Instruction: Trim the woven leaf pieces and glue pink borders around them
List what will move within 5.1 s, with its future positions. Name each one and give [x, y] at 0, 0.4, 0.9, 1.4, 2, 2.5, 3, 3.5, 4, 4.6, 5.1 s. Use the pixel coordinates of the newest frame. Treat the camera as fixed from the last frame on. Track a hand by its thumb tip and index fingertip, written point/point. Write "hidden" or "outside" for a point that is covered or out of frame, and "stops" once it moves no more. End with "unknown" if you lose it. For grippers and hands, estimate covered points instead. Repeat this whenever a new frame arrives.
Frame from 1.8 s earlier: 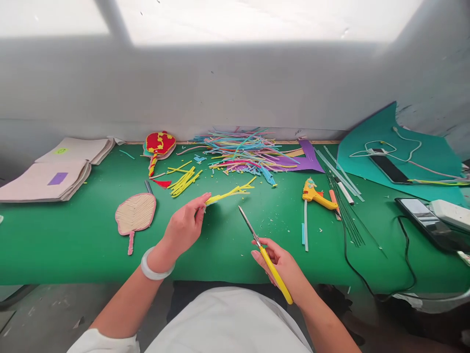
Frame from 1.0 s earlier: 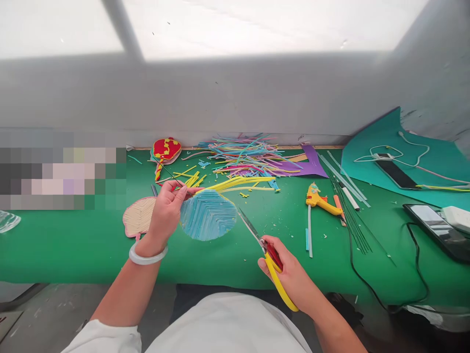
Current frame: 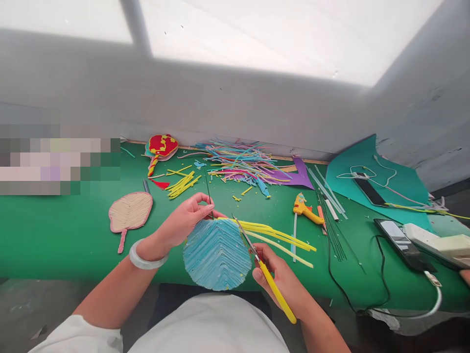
blue and yellow woven leaf: [217, 254] [217, 255] [216, 255] [219, 252] [223, 241] [206, 214] [202, 207] [198, 208] [201, 213] stops
scissors with yellow and red handles: [261, 265] [261, 265] [262, 266] [263, 263] [266, 252] [308, 242] [316, 247] [319, 242] [280, 201] [283, 207] [283, 207]
bunch of yellow pipe cleaner ends: [278, 237] [277, 237] [276, 239] [268, 231] [252, 235] [252, 235] [252, 235] [252, 235] [252, 235] [241, 238] [226, 230]
left hand: [219, 205]/[210, 207] [222, 205]/[213, 208] [222, 206]/[213, 209] [225, 204]/[215, 206] [228, 199]/[219, 200] [204, 185]/[197, 183] [184, 184]/[181, 185] [179, 190]/[179, 188] [183, 192]/[183, 191] stops
right hand: [248, 268]/[249, 258] [248, 266]/[248, 261] [247, 265]/[248, 260] [248, 260]/[250, 262] [252, 250]/[257, 254] [298, 238]/[307, 239] [313, 249]/[319, 245] [313, 247]/[325, 238] [278, 205]/[283, 197] [263, 245]/[258, 245] [249, 234]/[245, 237]

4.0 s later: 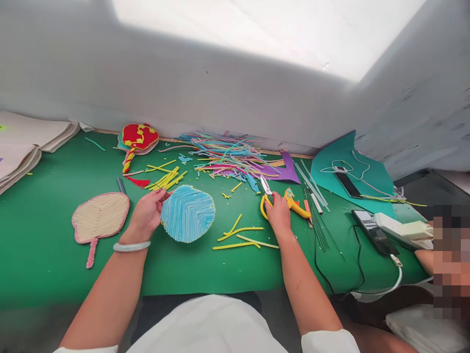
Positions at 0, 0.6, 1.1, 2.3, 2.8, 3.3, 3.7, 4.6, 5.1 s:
blue and yellow woven leaf: [187, 214] [187, 213] [190, 216] [220, 219] [210, 214] [215, 216] [212, 212] [216, 215] [218, 216]
scissors with yellow and red handles: [269, 196] [272, 202] [272, 202] [272, 202] [270, 202] [283, 197] [255, 205] [242, 218] [242, 218]
bunch of yellow pipe cleaner ends: [241, 238] [233, 241] [216, 234] hidden hidden hidden hidden hidden hidden
left hand: [165, 191]/[165, 190] [164, 190]/[164, 189] [168, 189]/[165, 192] [202, 182]/[195, 188] [198, 182]/[189, 186] [199, 182]/[191, 188] [196, 180]/[187, 187] [204, 183]/[191, 188] [207, 184]/[194, 188]
right hand: [267, 201]/[272, 192] [253, 243]/[249, 243] [240, 233]/[235, 236] [257, 184]/[243, 192] [271, 208]/[274, 200] [274, 199]/[280, 195] [245, 203]/[245, 196] [231, 224]/[233, 213] [232, 222]/[233, 213]

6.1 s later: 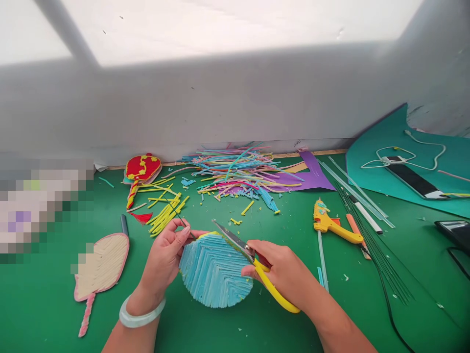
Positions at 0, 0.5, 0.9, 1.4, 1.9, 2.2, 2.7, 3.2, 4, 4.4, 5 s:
blue and yellow woven leaf: [217, 270] [210, 255] [209, 254] [212, 252] [219, 251] [226, 248] [232, 250] [226, 232] [232, 234] [237, 233] [240, 254]
scissors with yellow and red handles: [256, 261] [275, 227] [263, 233] [251, 244] [255, 239] [262, 231] [270, 228] [266, 233] [270, 230] [275, 228] [277, 230]
left hand: [195, 228]/[186, 228] [184, 220]/[177, 222] [181, 221]/[176, 222] [182, 223]/[179, 223] [187, 222]/[185, 221] [196, 226]/[199, 220] [214, 244]/[221, 247] [210, 236]/[213, 238] [221, 254]/[223, 247] [220, 266]/[227, 242] [207, 258]/[236, 268]
right hand: [239, 268]/[246, 261] [262, 224]/[260, 224] [255, 227]/[250, 228] [242, 241]/[243, 245] [241, 244]/[242, 233] [248, 236]/[249, 225] [254, 230]/[254, 219] [256, 229]/[251, 224] [253, 231]/[250, 216] [257, 230]/[257, 223] [262, 239]/[258, 220]

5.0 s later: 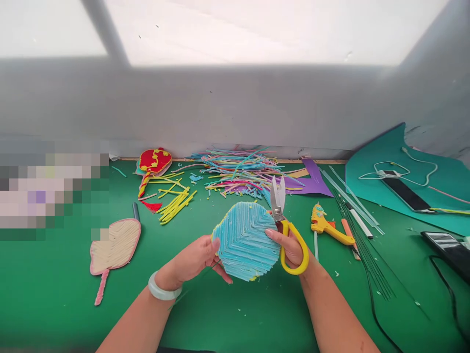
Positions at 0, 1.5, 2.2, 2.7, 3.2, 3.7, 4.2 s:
blue and yellow woven leaf: [246, 241] [224, 210] [231, 213] [236, 217] [235, 217] [227, 210] [216, 205]
scissors with yellow and red handles: [281, 223] [287, 217] [269, 225] [271, 225] [269, 224] [278, 219] [289, 217]
left hand: [221, 239]/[242, 252] [225, 231]/[226, 215] [232, 233]/[233, 216] [232, 232]/[240, 225] [234, 237]/[237, 226] [226, 229]/[228, 217] [218, 223]/[218, 210]
right hand: [267, 230]/[262, 215] [291, 209]/[271, 210] [253, 228]/[254, 213] [251, 228]/[253, 213] [251, 228]/[252, 211] [270, 215]/[265, 212] [285, 219]/[290, 214]

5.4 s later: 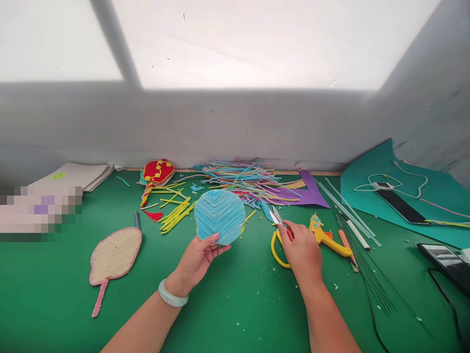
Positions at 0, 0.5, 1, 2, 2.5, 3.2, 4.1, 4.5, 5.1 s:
blue and yellow woven leaf: [220, 217] [232, 229] [233, 227] [228, 241] [219, 237] [212, 229] [198, 221] [197, 221] [202, 223]
scissors with yellow and red handles: [281, 230] [287, 235] [287, 235] [287, 235] [287, 235] [285, 235] [277, 234] [260, 250] [259, 254]
left hand: [220, 236]/[220, 222] [224, 237]/[234, 236] [228, 242]/[232, 237] [198, 240]/[218, 233] [213, 241]/[212, 222] [207, 232]/[201, 215] [195, 226]/[187, 210] [193, 225]/[187, 210] [200, 227]/[193, 211]
right hand: [278, 228]/[278, 226] [249, 238]/[247, 242] [252, 238]/[247, 241] [260, 251]/[240, 246] [266, 238]/[253, 233] [284, 242]/[288, 232] [264, 232]/[261, 224] [248, 253]/[243, 244] [245, 255]/[242, 250]

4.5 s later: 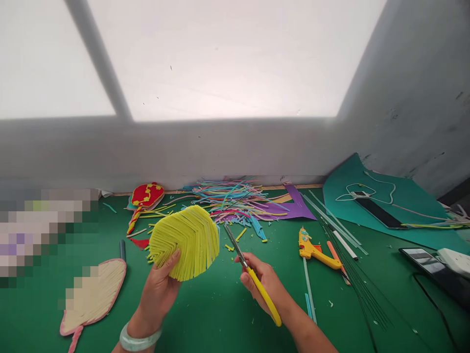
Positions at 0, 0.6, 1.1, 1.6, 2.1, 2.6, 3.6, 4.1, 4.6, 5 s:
left hand: [180, 248]/[174, 233] [188, 249]/[182, 233] [189, 250]/[183, 234] [190, 250]/[182, 234] [190, 249]/[183, 234] [190, 250]/[182, 234] [190, 250]/[183, 234] [187, 248]/[179, 233] [182, 248]/[175, 232] [186, 250]/[178, 233]
right hand: [236, 273]/[233, 264] [233, 276]/[232, 270] [234, 274]/[234, 271] [234, 273]/[235, 272] [235, 273]/[235, 272] [235, 273]/[236, 274] [231, 276]/[241, 280] [237, 267]/[238, 266] [236, 274]/[234, 276] [239, 273]/[238, 280]

